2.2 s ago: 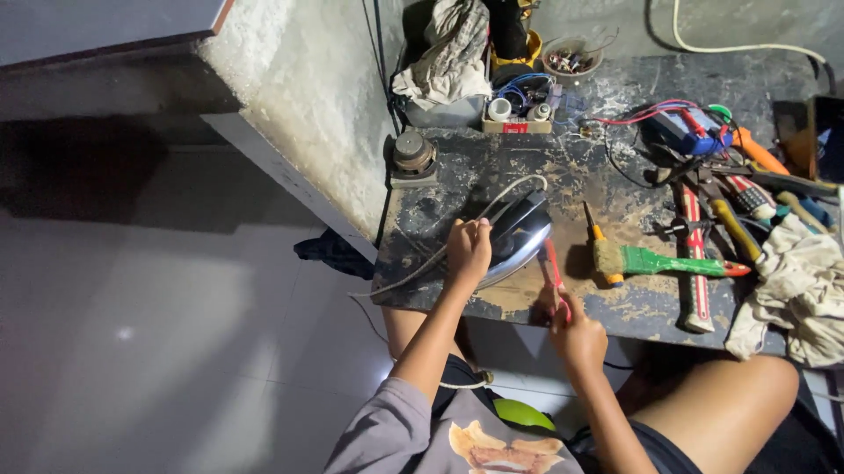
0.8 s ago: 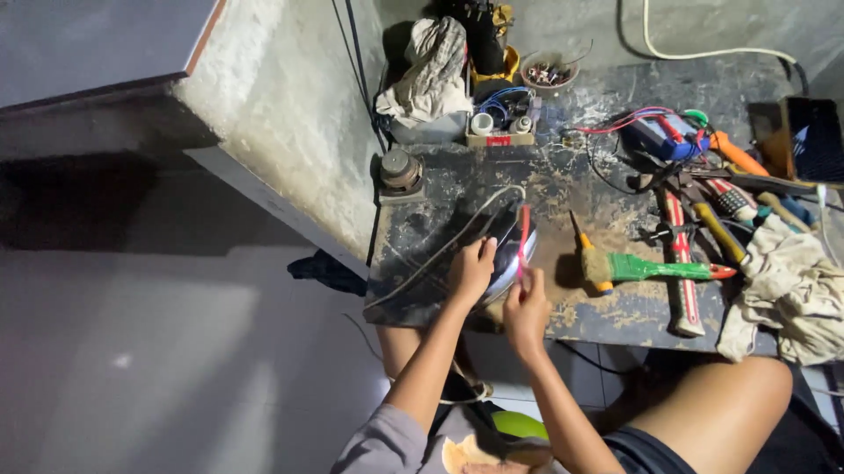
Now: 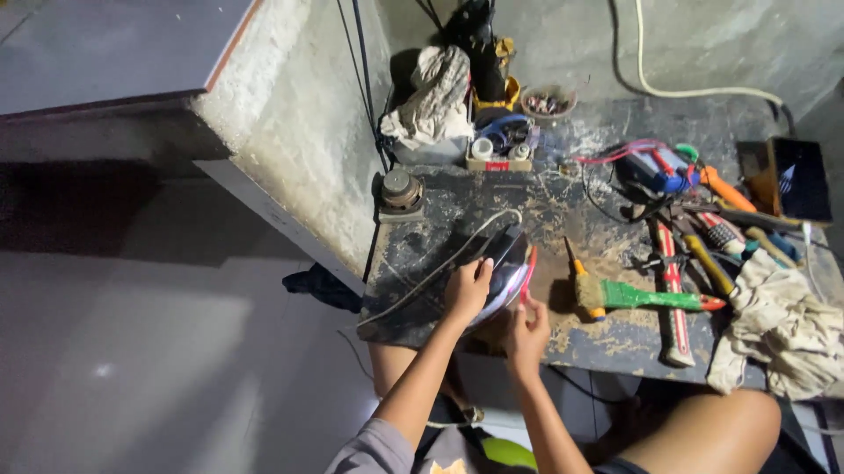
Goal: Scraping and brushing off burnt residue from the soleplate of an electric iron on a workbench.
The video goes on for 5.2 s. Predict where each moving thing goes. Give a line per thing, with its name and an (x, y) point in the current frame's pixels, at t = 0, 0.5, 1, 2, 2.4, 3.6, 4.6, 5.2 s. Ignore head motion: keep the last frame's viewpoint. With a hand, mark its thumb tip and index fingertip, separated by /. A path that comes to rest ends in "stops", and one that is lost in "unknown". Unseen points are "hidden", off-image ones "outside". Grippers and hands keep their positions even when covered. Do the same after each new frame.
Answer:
red toothbrush: (529, 279) (523, 273) (524, 270) (516, 274) (497, 303) (528, 269) (534, 272) (530, 281)
left hand: (489, 261)/(491, 282) (489, 263)/(487, 266) (486, 265)/(488, 272) (482, 259)/(488, 286) (470, 255)/(485, 270) (460, 262)/(461, 253) (496, 263)/(503, 242) (504, 272)/(502, 244)
right hand: (523, 306)/(523, 295) (515, 301)/(516, 289) (519, 296)/(519, 286) (503, 309)/(506, 298) (509, 327)/(504, 312) (549, 300)/(547, 282) (539, 306)/(537, 294) (536, 310)/(534, 302)

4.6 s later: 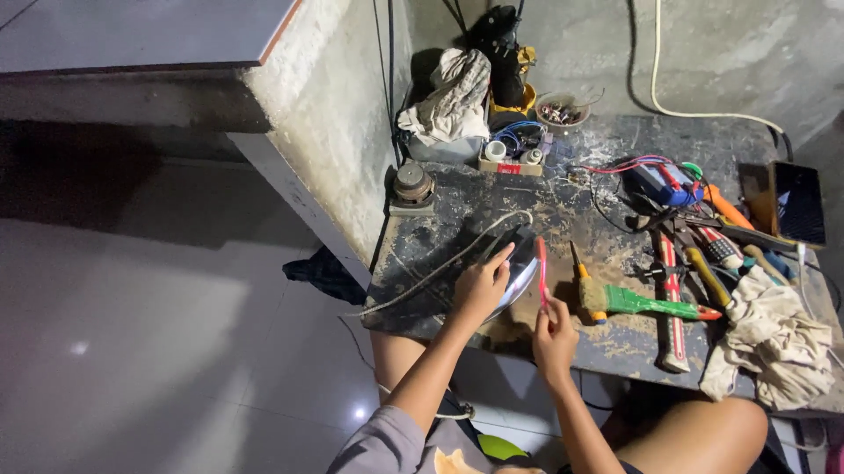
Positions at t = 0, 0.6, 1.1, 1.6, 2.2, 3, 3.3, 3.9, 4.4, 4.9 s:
red toothbrush: (543, 276) (532, 287) (529, 280) (532, 267) (544, 257) (588, 281) (582, 271) stops
green paintbrush with red tip: (642, 303) (642, 303) (642, 303) (642, 303) (642, 303) (642, 303) (642, 303) (624, 261) (576, 267) (563, 259)
right hand: (542, 311)/(542, 299) (538, 315)/(536, 307) (519, 304)/(521, 294) (514, 298)/(516, 288) (523, 289)/(527, 280) (559, 304)/(566, 285) (649, 310)/(660, 331) (630, 251)/(632, 258) (592, 262)/(593, 273) (563, 252)/(563, 263)

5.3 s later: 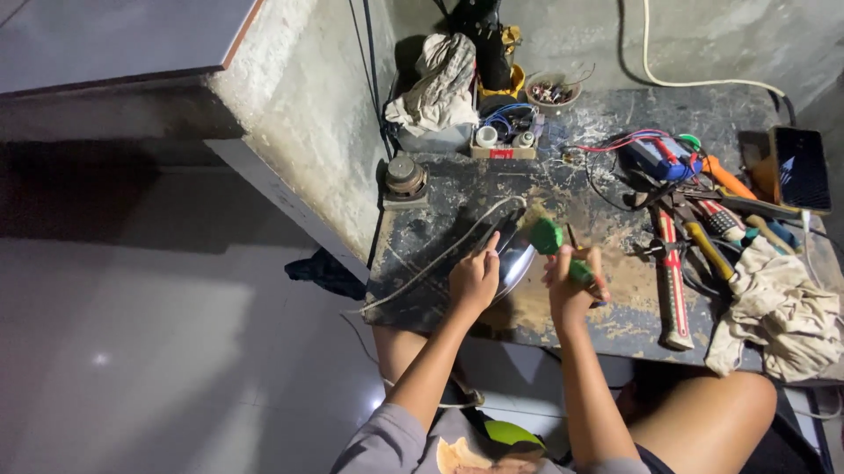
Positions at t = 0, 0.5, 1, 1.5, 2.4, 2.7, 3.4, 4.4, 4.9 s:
green paintbrush with red tip: (564, 255) (561, 271) (561, 265) (563, 266) (537, 284) (548, 274) (543, 282) (527, 296) (519, 304)
left hand: (492, 254)/(498, 233) (493, 253)/(499, 232) (492, 253)/(499, 232) (492, 253)/(500, 232) (461, 249)/(472, 230) (460, 250)/(472, 232) (464, 248)/(475, 235) (472, 246)/(481, 238) (468, 243)/(482, 242)
right hand: (562, 242)/(562, 255) (564, 261)/(571, 268) (569, 256)/(575, 265) (573, 259)/(578, 269) (542, 272)/(549, 276) (551, 261)/(556, 272) (535, 286)/(536, 288) (517, 310)/(522, 307) (509, 315)/(513, 312)

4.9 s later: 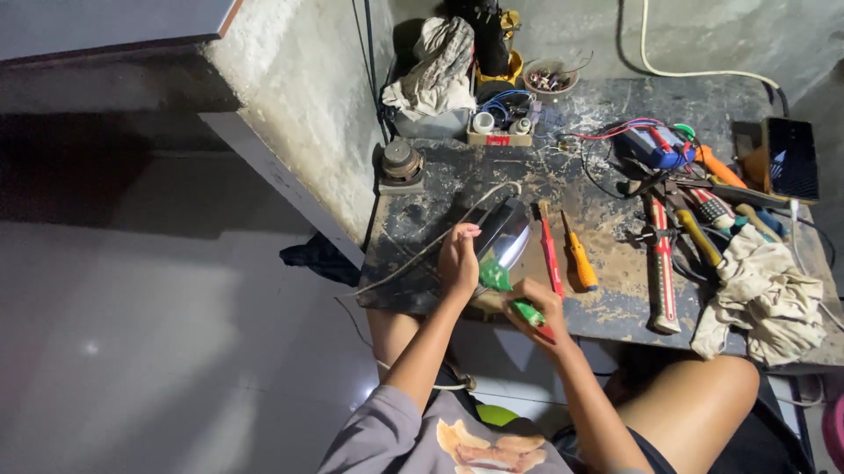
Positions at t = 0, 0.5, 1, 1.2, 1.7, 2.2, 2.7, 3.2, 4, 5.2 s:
black and silver electric iron: (497, 240) (489, 254) (529, 268) (535, 257) (504, 270) stops
green paintbrush with red tip: (510, 292) (626, 346) (656, 386) (665, 389) (598, 319) (528, 309) (560, 303) (551, 294) (559, 257) (547, 283)
left hand: (461, 231)/(476, 230) (472, 229)/(509, 235) (524, 254)/(517, 246) (538, 247)/(534, 244) (515, 235)/(506, 248) (515, 231)/(505, 240) (515, 225)/(501, 234) (497, 215)/(494, 238) (489, 213)/(490, 222) (510, 221)/(496, 227)
right hand: (500, 302)/(504, 300) (646, 345)/(630, 344) (685, 392)/(668, 385) (703, 401)/(678, 391) (624, 316)/(596, 315) (520, 319)/(525, 318) (556, 313)/(557, 308) (545, 304)/(549, 296) (558, 253)/(560, 251) (547, 277)/(551, 287)

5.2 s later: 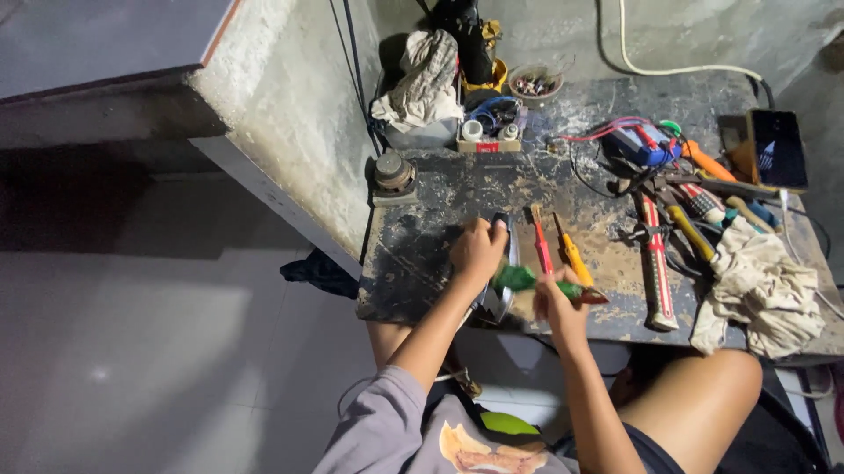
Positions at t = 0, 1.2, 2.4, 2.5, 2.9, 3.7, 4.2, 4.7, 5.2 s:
black and silver electric iron: (496, 267) (483, 263) (491, 261) (492, 260) (489, 259) (488, 260) (482, 262) (484, 265) (489, 239)
green paintbrush with red tip: (541, 283) (529, 285) (499, 317) (491, 318) (496, 309) (461, 361) (559, 264) (543, 290) (600, 264)
left hand: (502, 224)/(490, 231) (503, 243)/(495, 241) (505, 240)/(495, 240) (503, 239)/(495, 239) (503, 239)/(495, 238) (503, 239)/(496, 237) (497, 231)/(489, 245) (505, 236)/(491, 247) (477, 220)/(462, 243)
right hand: (540, 277)/(545, 286) (523, 283)/(524, 281) (485, 315)/(484, 316) (481, 317)/(481, 318) (490, 308)/(486, 307) (452, 365)/(444, 348) (549, 276)/(550, 256) (537, 299)/(532, 294) (593, 266)/(606, 247)

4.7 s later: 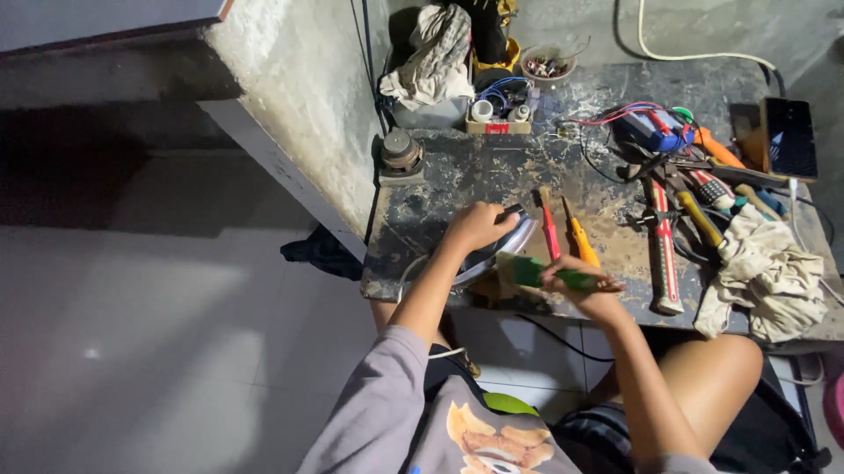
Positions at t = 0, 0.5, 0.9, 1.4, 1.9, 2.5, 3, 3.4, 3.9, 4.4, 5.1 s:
black and silver electric iron: (492, 248) (498, 221) (492, 231) (497, 223) (497, 221) (491, 225) (491, 233) (521, 241) (519, 252) (527, 260) (521, 257)
green paintbrush with red tip: (551, 274) (612, 248) (536, 229) (532, 305) (557, 235) (540, 286) (656, 345) (694, 392) (726, 410) (696, 287) (604, 217)
left hand: (515, 219)/(499, 230) (486, 202)/(469, 224) (491, 226)/(485, 227) (479, 232)/(477, 232) (481, 235)/(479, 244) (473, 239)/(470, 233) (474, 231)/(478, 267) (527, 236)/(508, 254) (522, 211)/(496, 224) (550, 211)/(530, 241) (548, 210)/(535, 233)
right hand: (545, 283)/(540, 277) (605, 249)/(619, 231) (524, 242)/(517, 227) (526, 313)/(520, 303) (562, 253)/(546, 239) (535, 299)/(527, 303) (656, 348)/(651, 340) (700, 396)/(692, 396) (738, 422)/(736, 421) (709, 276)/(714, 283) (594, 215)/(605, 227)

